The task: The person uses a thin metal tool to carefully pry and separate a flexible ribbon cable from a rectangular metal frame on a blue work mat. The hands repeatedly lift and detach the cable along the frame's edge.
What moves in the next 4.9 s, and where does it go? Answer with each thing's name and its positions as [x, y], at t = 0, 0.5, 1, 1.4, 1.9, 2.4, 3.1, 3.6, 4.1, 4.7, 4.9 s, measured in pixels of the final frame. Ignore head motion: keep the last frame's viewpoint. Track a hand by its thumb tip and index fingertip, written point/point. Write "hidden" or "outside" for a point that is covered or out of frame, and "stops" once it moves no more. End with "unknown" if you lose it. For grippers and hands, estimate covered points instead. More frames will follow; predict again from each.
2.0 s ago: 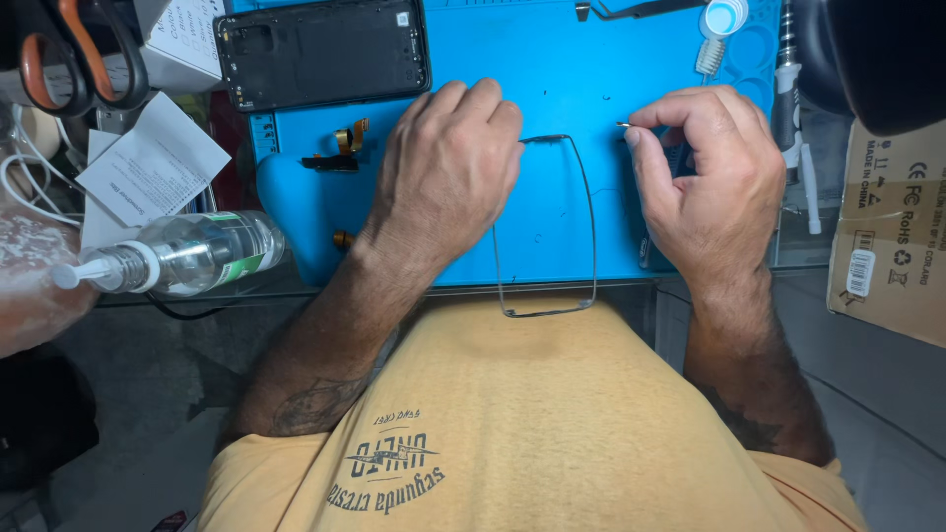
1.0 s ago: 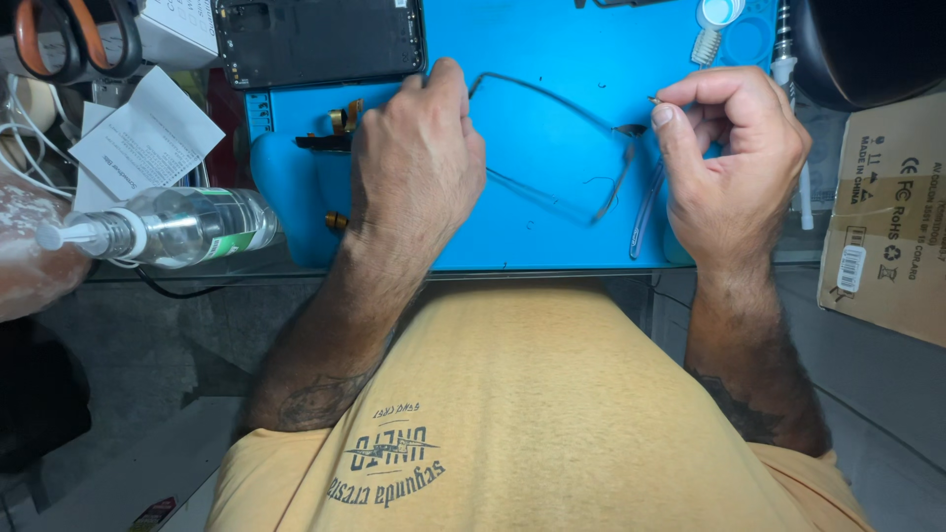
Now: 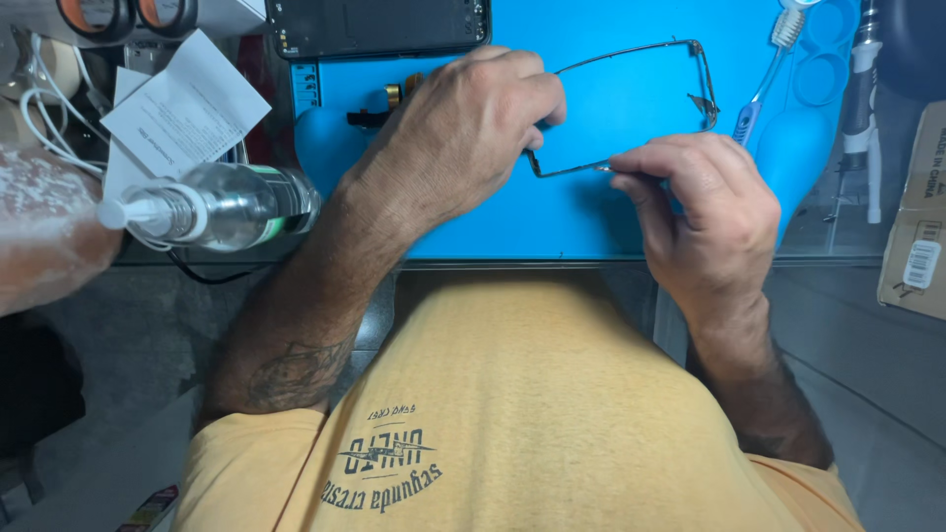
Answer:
thin black rectangular phone frame: [618, 108] [592, 87] stops
thin metal pry tool: [612, 170] [581, 178] [573, 178] [565, 178] stops
left hand: [544, 141]/[541, 128] [528, 146]/[538, 153] [528, 139]/[540, 151] [536, 150]/[536, 151] [562, 116]/[528, 135] [541, 124]/[545, 147] [542, 125]/[544, 143] [547, 124]/[542, 145] [545, 126]/[543, 137] [548, 133]/[541, 141] [542, 138]/[543, 148]
right hand: [612, 167]/[619, 161] [592, 171]/[599, 168] [592, 171]/[589, 174] [585, 170]/[582, 173] [591, 163]/[588, 168] [595, 162]/[584, 167] [595, 160]/[583, 171] [576, 165]/[582, 183] [575, 166]/[577, 177] [581, 159]/[575, 168] [582, 162]/[581, 173]

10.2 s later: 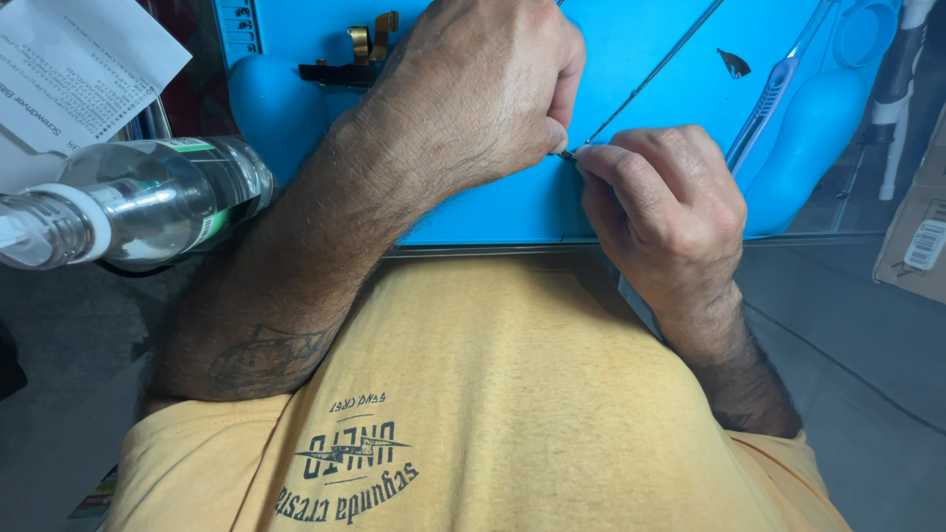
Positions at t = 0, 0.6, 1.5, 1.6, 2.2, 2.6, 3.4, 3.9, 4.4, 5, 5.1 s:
thin black rectangular phone frame: [618, 49] [618, 49] [628, 48] [630, 46] [635, 42] [640, 44] [627, 45] [616, 45] stops
thin metal pry tool: [573, 158] [570, 160] [612, 170] [615, 167] [624, 155] [626, 156] [601, 167] [582, 160] stops
left hand: [541, 117]/[548, 129] [557, 123]/[547, 130] [574, 136]/[573, 147] [586, 139]/[573, 154] [568, 147]/[553, 152] [551, 148]/[545, 158] [555, 133]/[556, 121] [559, 120]/[557, 127] [558, 125]/[559, 122] stops
right hand: [599, 147]/[590, 153] [585, 146]/[585, 153] [627, 162]/[626, 166] [628, 159]/[628, 159] [635, 150]/[639, 147] [636, 151]/[641, 151] [614, 156]/[613, 165] [611, 144]/[602, 155] [605, 147]/[598, 154] stops

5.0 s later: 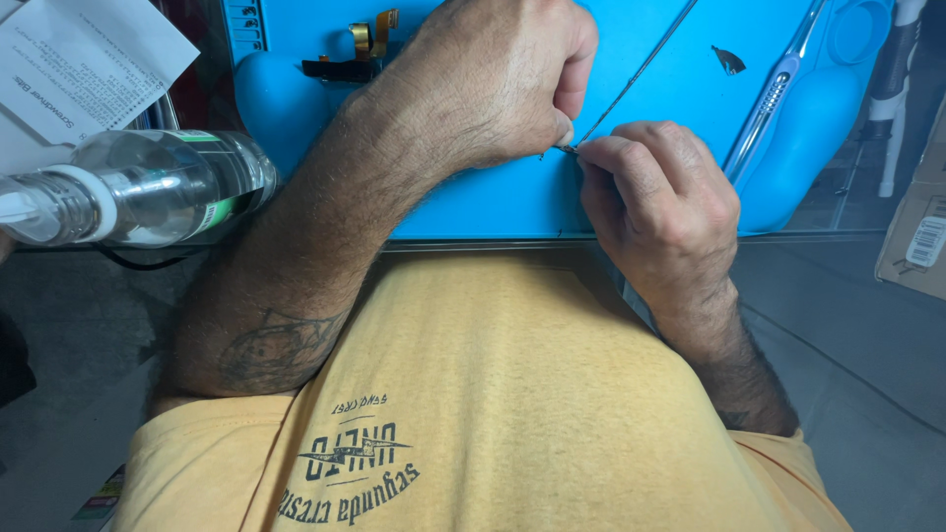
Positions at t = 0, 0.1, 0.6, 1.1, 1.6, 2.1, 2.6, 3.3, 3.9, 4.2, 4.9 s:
left hand: [559, 118]/[560, 115] [556, 119]/[558, 115] [555, 120]/[558, 114] [558, 124]/[557, 115] [557, 123]/[555, 114] [573, 132]/[557, 117] [567, 130]/[556, 117] stops

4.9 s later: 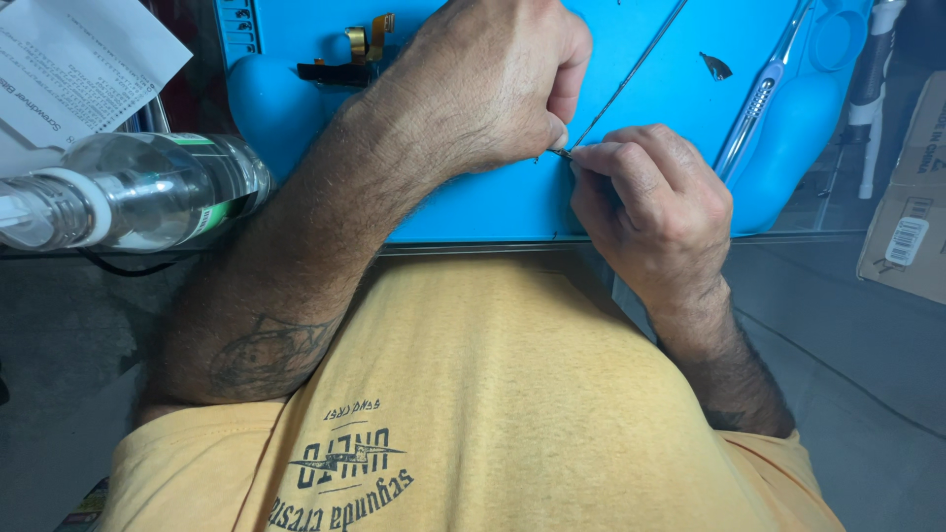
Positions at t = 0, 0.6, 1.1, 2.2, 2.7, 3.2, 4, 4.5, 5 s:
thin metal pry tool: [568, 155] [567, 153] [581, 154] [568, 151] [575, 150] [573, 182] [580, 151] stops
right hand: [593, 146]/[588, 158] [592, 146]/[585, 156] [608, 147]/[603, 151] [590, 149]/[583, 147] [598, 143]/[593, 146] [591, 171]/[584, 170] [605, 141]/[597, 148] stops

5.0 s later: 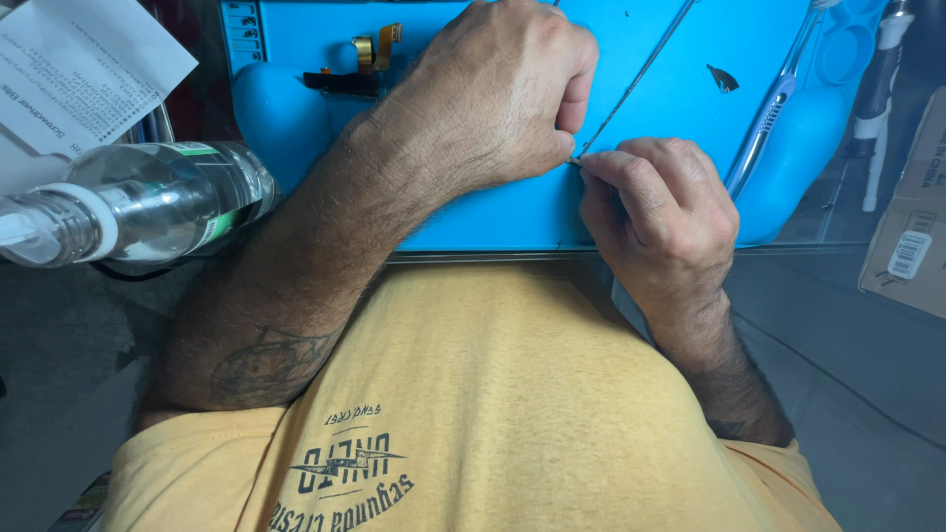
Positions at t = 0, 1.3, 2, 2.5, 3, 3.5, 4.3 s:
thin black rectangular phone frame: [608, 55] [573, 41] [573, 44] [573, 39] [571, 32] [582, 27] [600, 43]
thin metal pry tool: [578, 163] [590, 162] [591, 159] [595, 158] [627, 146] [651, 130] [657, 142]
left hand: [560, 126]/[560, 132] [557, 129]/[565, 126] [570, 135]/[565, 127] [559, 132]/[563, 129] [571, 140]/[563, 130] [609, 162]/[586, 108] [629, 77]/[613, 100]
right hand: [604, 155]/[596, 162] [611, 156]/[601, 172] [611, 158]/[605, 173] [612, 161]/[612, 171] [644, 147]/[640, 148] [668, 128]/[671, 131] [670, 141]/[679, 147]

